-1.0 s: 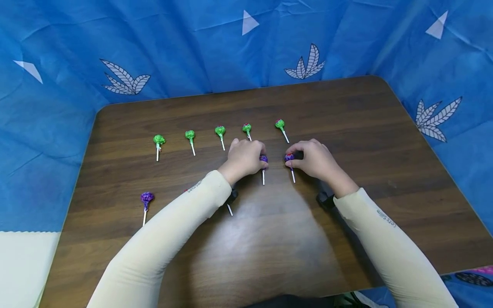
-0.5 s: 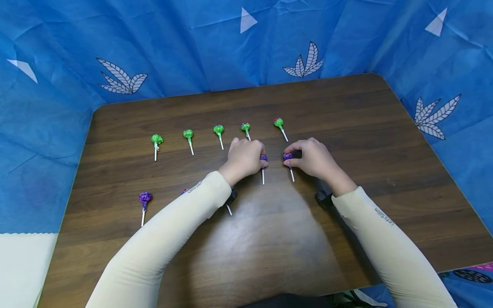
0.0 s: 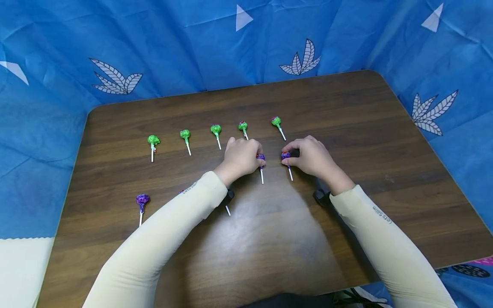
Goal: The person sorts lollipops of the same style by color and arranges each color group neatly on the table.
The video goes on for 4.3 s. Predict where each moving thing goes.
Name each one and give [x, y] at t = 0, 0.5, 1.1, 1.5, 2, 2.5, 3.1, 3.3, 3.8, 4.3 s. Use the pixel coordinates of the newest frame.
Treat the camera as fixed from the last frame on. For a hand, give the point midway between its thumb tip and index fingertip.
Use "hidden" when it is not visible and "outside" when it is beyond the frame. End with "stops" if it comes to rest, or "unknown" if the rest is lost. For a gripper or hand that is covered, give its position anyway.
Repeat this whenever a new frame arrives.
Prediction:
purple lollipop: [261, 164] [262, 161] [255, 178] [253, 194] stops
purple lollipop: [287, 163] [287, 163] [287, 163] [287, 163] [287, 163] [288, 163] [289, 162] [293, 163] [307, 172] [315, 186]
left hand: [262, 161] [262, 155] [255, 174] [253, 192] stops
right hand: [282, 158] [282, 158] [282, 158] [282, 158] [282, 158] [282, 158] [284, 157] [289, 158] [303, 167] [311, 181]

